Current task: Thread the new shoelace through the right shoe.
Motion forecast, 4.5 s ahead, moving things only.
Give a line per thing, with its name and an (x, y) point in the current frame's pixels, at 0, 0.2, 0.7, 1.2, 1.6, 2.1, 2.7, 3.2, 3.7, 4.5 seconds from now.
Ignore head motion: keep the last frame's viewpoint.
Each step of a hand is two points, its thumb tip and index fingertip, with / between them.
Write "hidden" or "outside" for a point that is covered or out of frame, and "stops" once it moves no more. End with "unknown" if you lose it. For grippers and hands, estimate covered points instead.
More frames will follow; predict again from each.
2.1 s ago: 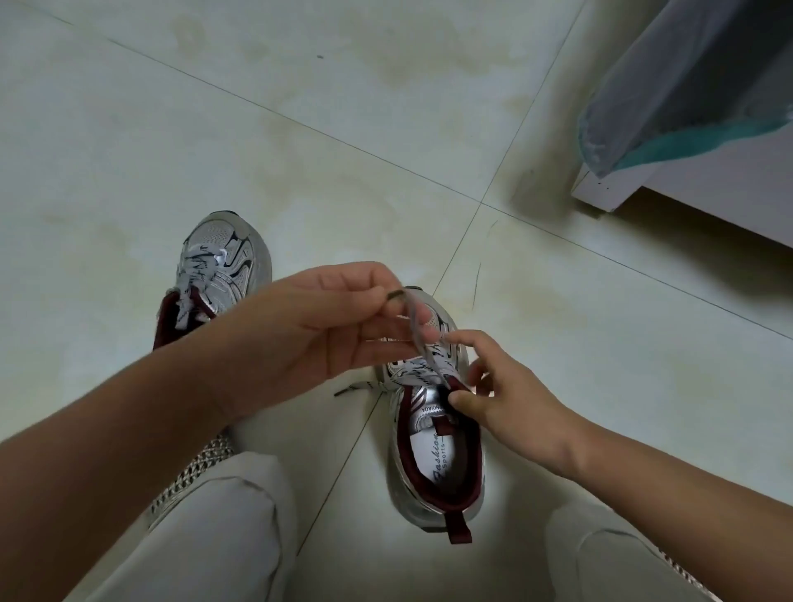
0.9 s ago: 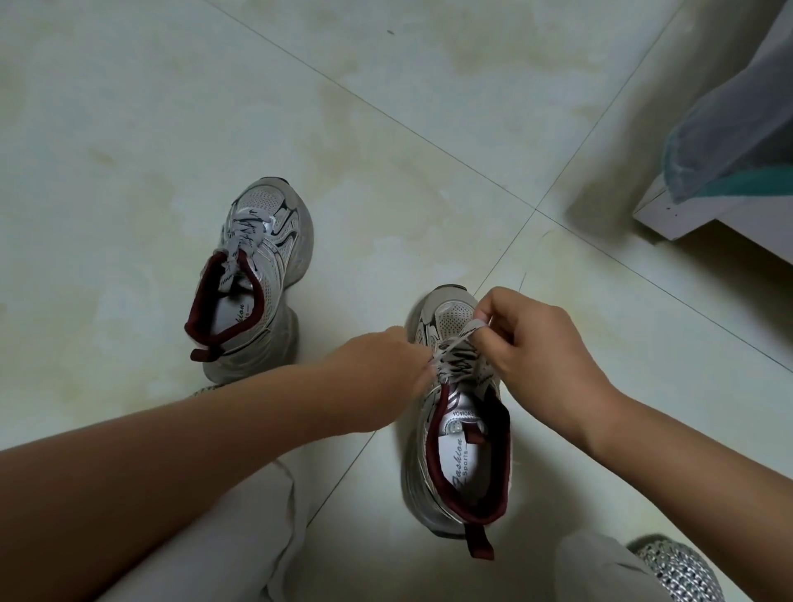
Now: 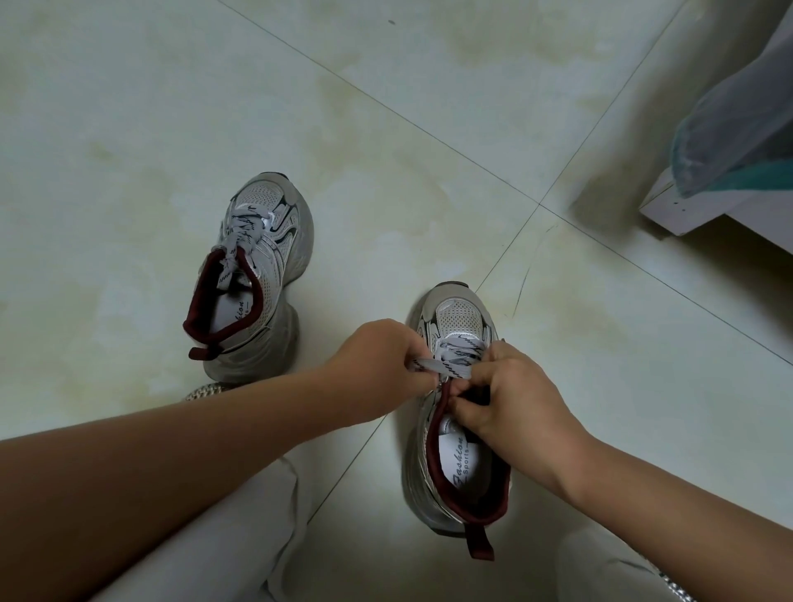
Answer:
gray sneaker with maroon lining: (456, 412) (456, 412) (454, 413) (457, 408) (469, 406) (468, 402) (455, 398) (450, 397) (451, 398) (457, 402)
gray patterned shoelace: (454, 362) (455, 363) (445, 362) (467, 379) (477, 372) (472, 365) (456, 355) (439, 351) (442, 360) (482, 356)
left hand: (434, 370)/(419, 384) (438, 369)/(419, 379) (454, 403)/(438, 391) (439, 393)/(430, 386) (446, 373)/(448, 381) (433, 354)/(438, 365) (420, 362)/(428, 357) (409, 368)/(417, 356) (428, 403)/(420, 378) (495, 384)/(483, 358)
right hand: (444, 392)/(441, 398) (439, 392)/(443, 405) (452, 388)/(456, 406) (542, 361)/(553, 379) (510, 375)/(521, 393) (501, 378)/(517, 397) (513, 352)/(509, 343) (434, 368)/(447, 399) (454, 386)/(463, 399) (508, 306)/(489, 315)

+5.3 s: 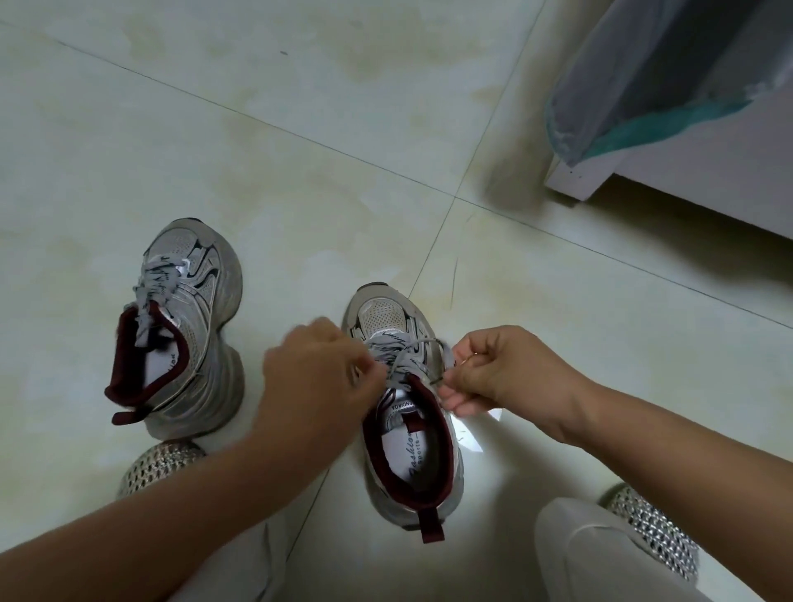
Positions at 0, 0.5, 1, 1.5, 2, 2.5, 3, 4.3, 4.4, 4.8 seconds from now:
gray sneaker with maroon lining: (403, 407) (404, 411) (404, 414) (393, 426) (384, 421) (372, 422) (375, 418) (377, 418) (378, 418) (385, 417)
gray patterned shoelace: (400, 359) (400, 357) (405, 359) (391, 377) (363, 379) (351, 372) (360, 374) (364, 369) (373, 379) (388, 385)
left hand: (389, 349)/(377, 360) (422, 383)/(420, 377) (413, 387)/(411, 398) (374, 375)/(377, 377) (352, 396)/(348, 401) (318, 358)/(332, 378) (345, 400)/(337, 404) (374, 405)/(358, 395) (370, 403)/(355, 397) (371, 400)/(362, 392)
right hand: (441, 379)/(442, 381) (421, 383)/(439, 392) (412, 400)/(419, 363) (396, 387)/(412, 404) (362, 394)/(359, 371) (341, 380)/(375, 405) (357, 406)/(393, 421) (369, 407)/(374, 424) (395, 394)/(412, 407) (451, 409)/(447, 417)

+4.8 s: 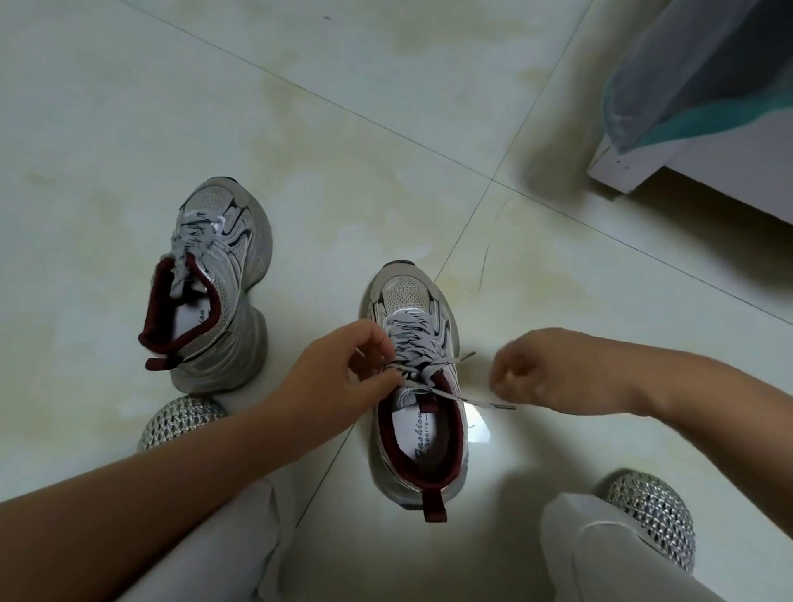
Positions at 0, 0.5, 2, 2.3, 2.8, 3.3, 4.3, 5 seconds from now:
gray sneaker with maroon lining: (415, 387) (416, 382) (416, 383) (421, 382) (419, 376) (413, 385) (408, 402) (407, 405)
gray patterned shoelace: (420, 356) (417, 354) (415, 368) (419, 360) (425, 356) (413, 366) (405, 379) (402, 384)
left hand: (401, 369)/(395, 360) (400, 345)/(396, 357) (407, 339)/(391, 331) (407, 339)/(392, 335) (437, 318)/(427, 315) (400, 329)/(381, 339) (388, 349)/(374, 357) (390, 383)/(379, 379)
right hand: (482, 386)/(476, 394) (434, 452)/(472, 462) (422, 324)/(431, 335) (428, 322)/(432, 322) (438, 308)/(437, 321) (431, 326)/(436, 334) (412, 333)/(414, 345) (400, 351)/(408, 354)

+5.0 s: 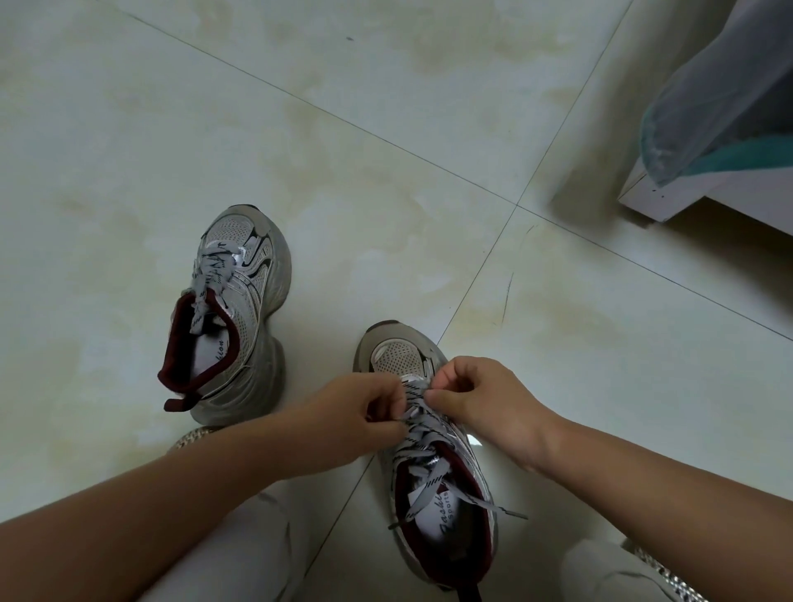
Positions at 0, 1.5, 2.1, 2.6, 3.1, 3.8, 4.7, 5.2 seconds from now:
left hand: (409, 431)/(398, 429) (397, 395)/(388, 396) (403, 383)/(389, 394) (400, 402)/(394, 407) (386, 391)/(393, 398) (403, 403)/(395, 415) (410, 398)/(404, 402) (418, 405)/(402, 421)
right hand: (420, 393)/(429, 398) (442, 379)/(441, 391) (417, 397)/(415, 402) (430, 411)/(423, 412) (420, 408)/(420, 422) (428, 417)/(442, 421) (432, 403)/(446, 412) (430, 407)/(444, 415)

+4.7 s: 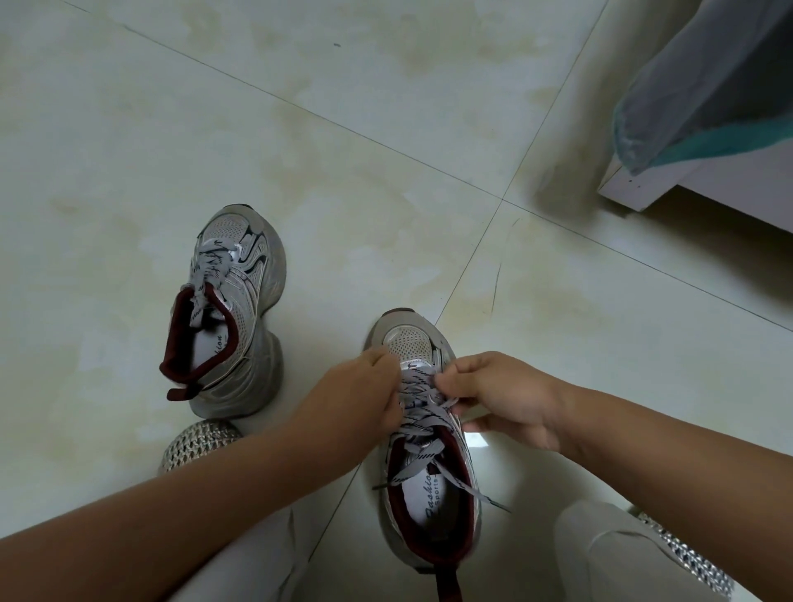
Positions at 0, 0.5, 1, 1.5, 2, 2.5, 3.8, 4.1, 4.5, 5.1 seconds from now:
gray sneaker with maroon lining: (420, 441) (416, 438) (418, 438) (414, 434) (413, 417) (413, 411) (420, 407) (430, 407) (427, 399) (426, 392)
gray patterned shoelace: (420, 415) (417, 413) (418, 419) (414, 408) (413, 392) (414, 384) (419, 380) (427, 376) (425, 369) (426, 362)
left hand: (403, 380)/(397, 385) (411, 388)/(396, 402) (428, 401)/(424, 388) (381, 410)/(379, 413) (384, 386)/(375, 400) (381, 369)/(385, 389) (388, 377)/(389, 390) (405, 361)/(395, 392) (393, 357)/(384, 373) (408, 349)/(388, 374)
right hand: (425, 386)/(438, 393) (423, 389)/(436, 395) (421, 396)/(431, 390) (457, 391)/(466, 412) (432, 384)/(445, 390) (433, 370)/(448, 381) (447, 372)/(445, 377) (448, 353)/(458, 384) (455, 356)/(472, 370) (454, 343)/(463, 362)

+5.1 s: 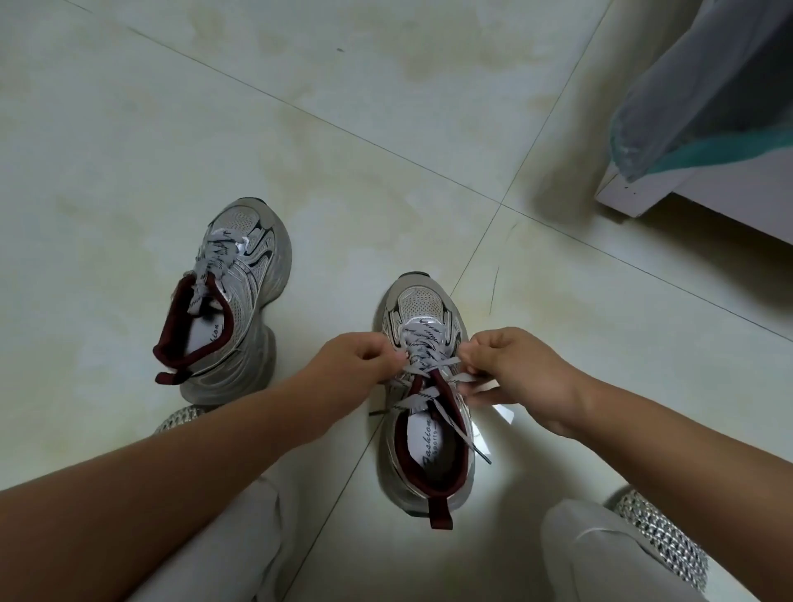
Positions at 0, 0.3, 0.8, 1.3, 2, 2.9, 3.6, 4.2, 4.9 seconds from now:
gray patterned shoelace: (425, 365) (417, 372) (439, 374) (428, 363) (422, 359) (418, 366) (426, 370) stops
left hand: (407, 352)/(388, 377) (431, 422)/(430, 364) (413, 413)/(424, 372) (400, 339)/(420, 369) (422, 373)/(421, 375) (386, 349)/(391, 344) (424, 357)/(409, 343) (424, 360)/(413, 358) (412, 346)/(404, 357)
right hand: (453, 346)/(462, 365) (431, 416)/(438, 393) (503, 368)/(510, 372) (473, 349)/(459, 347) (455, 435)/(450, 420) (442, 335)/(428, 339) (437, 333)/(431, 338) (440, 336)/(441, 342) (449, 351)/(447, 358)

